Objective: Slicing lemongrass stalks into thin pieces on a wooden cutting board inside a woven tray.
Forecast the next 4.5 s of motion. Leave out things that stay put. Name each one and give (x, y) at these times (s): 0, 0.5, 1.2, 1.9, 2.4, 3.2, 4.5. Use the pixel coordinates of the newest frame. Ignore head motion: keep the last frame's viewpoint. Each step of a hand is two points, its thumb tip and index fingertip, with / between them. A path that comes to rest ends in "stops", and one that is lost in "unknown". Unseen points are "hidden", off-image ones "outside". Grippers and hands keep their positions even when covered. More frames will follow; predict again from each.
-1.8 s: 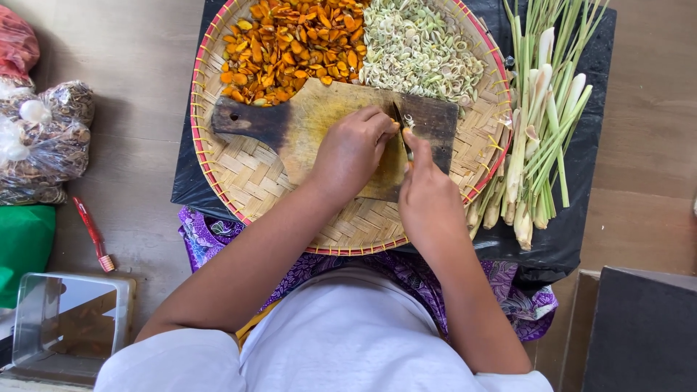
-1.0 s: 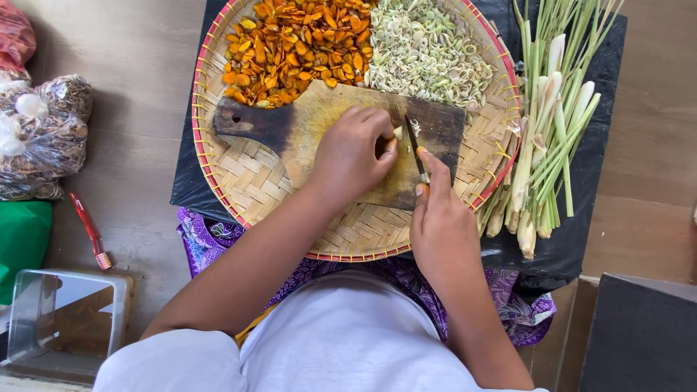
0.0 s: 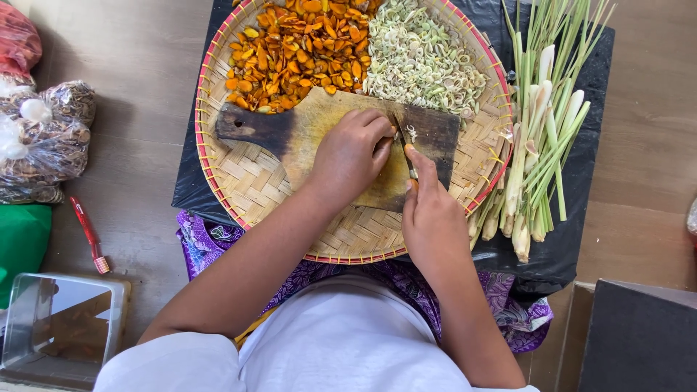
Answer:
small knife with orange handle: (406, 150) (401, 146) (410, 141) (403, 154) (403, 146) (401, 143) (397, 138)

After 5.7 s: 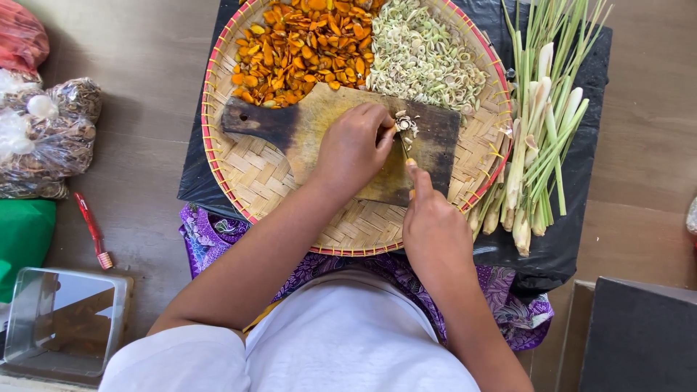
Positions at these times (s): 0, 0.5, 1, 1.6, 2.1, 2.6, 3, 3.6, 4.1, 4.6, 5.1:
small knife with orange handle: (407, 158) (413, 153) (397, 133) (402, 145) (406, 150) (405, 149) (406, 153) (405, 148) (403, 145) (408, 144) (409, 147)
right hand: (418, 198)/(412, 171) (421, 188)/(416, 158) (402, 168)/(400, 137) (410, 188)/(408, 157) (415, 191)/(411, 163) (414, 188)/(408, 159) (416, 195)/(410, 162) (414, 186)/(411, 160) (411, 181)/(410, 156) (419, 182)/(413, 150) (419, 183)/(414, 151)

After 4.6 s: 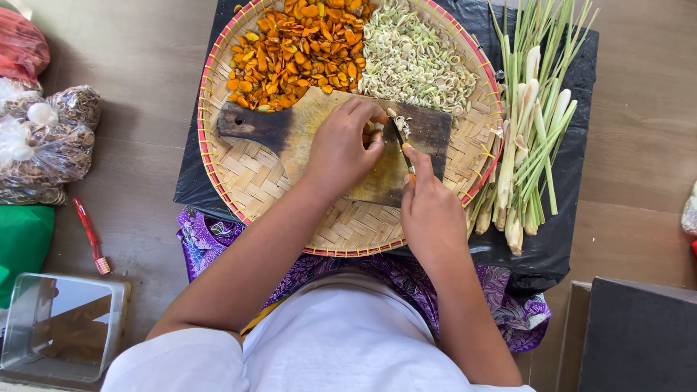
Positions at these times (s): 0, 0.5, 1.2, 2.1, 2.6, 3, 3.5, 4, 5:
small knife with orange handle: (403, 145) (404, 148) (389, 115) (393, 132) (403, 155) (399, 144) (394, 132) (395, 149) (395, 159)
left hand: (374, 136)/(381, 124) (380, 133)/(382, 130) (376, 131)/(379, 129) (377, 132)/(378, 132) (377, 133)/(376, 133) (379, 132)/(378, 132) (379, 131)/(377, 129) (380, 136)/(378, 132) (378, 136)/(375, 137)
right hand: (415, 182)/(408, 150) (415, 183)/(409, 151) (399, 148)/(394, 124) (404, 169)/(397, 141) (417, 194)/(410, 168) (407, 172)/(401, 145) (404, 167)/(398, 142) (406, 193)/(400, 164) (405, 198)/(401, 168)

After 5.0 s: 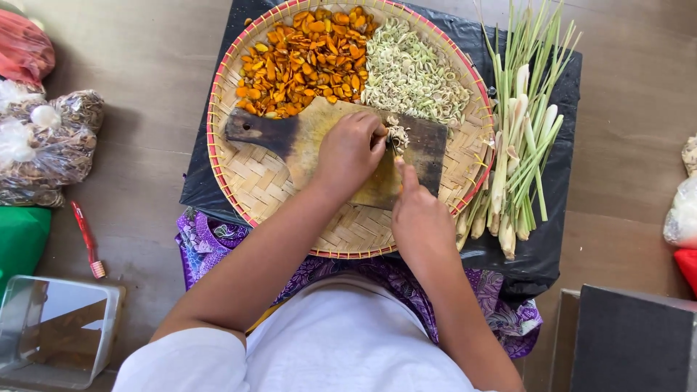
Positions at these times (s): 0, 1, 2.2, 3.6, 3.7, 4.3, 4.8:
small knife with orange handle: (397, 159) (398, 145) (402, 144) (409, 153) stops
left hand: (380, 139)/(377, 139) (380, 137)/(382, 131) (384, 140)/(381, 132) (389, 145)/(391, 129) (385, 139)/(389, 129) (381, 140)/(383, 132) (386, 141)/(390, 128)
right hand: (407, 196)/(402, 168) (406, 181)/(401, 155) (412, 177)/(407, 151) (418, 184)/(413, 159) stops

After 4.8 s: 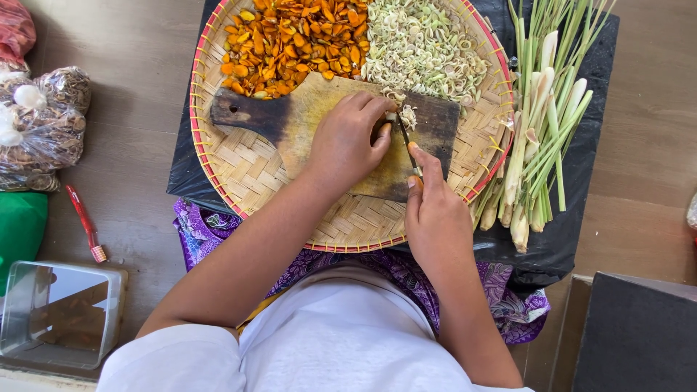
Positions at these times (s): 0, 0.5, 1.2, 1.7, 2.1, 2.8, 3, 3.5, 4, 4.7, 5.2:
small knife with orange handle: (408, 145) (408, 147) (406, 143) (402, 140) (398, 135) (405, 139) (402, 143) (408, 142) (401, 137) (396, 122) (395, 128)
left hand: (384, 128)/(389, 114) (391, 127)/(380, 120) (382, 123)/(384, 120) (382, 124)/(379, 125) (380, 125)/(377, 128) (382, 123)/(379, 121) stops
right hand: (418, 181)/(413, 149) (416, 180)/(411, 149) (417, 181)/(411, 148) (406, 179)/(404, 147) (404, 179)/(399, 147) (416, 174)/(411, 146) (413, 177)/(405, 149) (419, 174)/(411, 144) (409, 174)/(405, 146) (403, 158)/(400, 132) (402, 165)/(399, 138)

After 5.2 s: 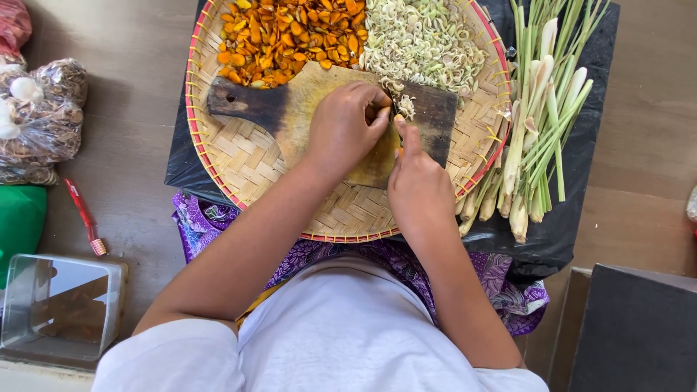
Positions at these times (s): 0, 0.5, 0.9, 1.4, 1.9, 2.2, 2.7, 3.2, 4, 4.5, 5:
small knife with orange handle: (397, 119) (403, 132) (401, 122) (406, 136) (411, 130) (408, 129) (398, 128) (402, 135) (396, 114) (400, 134) (400, 126)
right hand: (405, 156)/(402, 129) (415, 173)/(408, 142) (409, 156)/(404, 128) (418, 175)/(411, 146) (420, 162)/(414, 135) (418, 165)/(411, 136) (406, 172)/(402, 141) (410, 181)/(406, 148) (404, 149)/(400, 122) (413, 173)/(412, 141) (407, 169)/(410, 132)

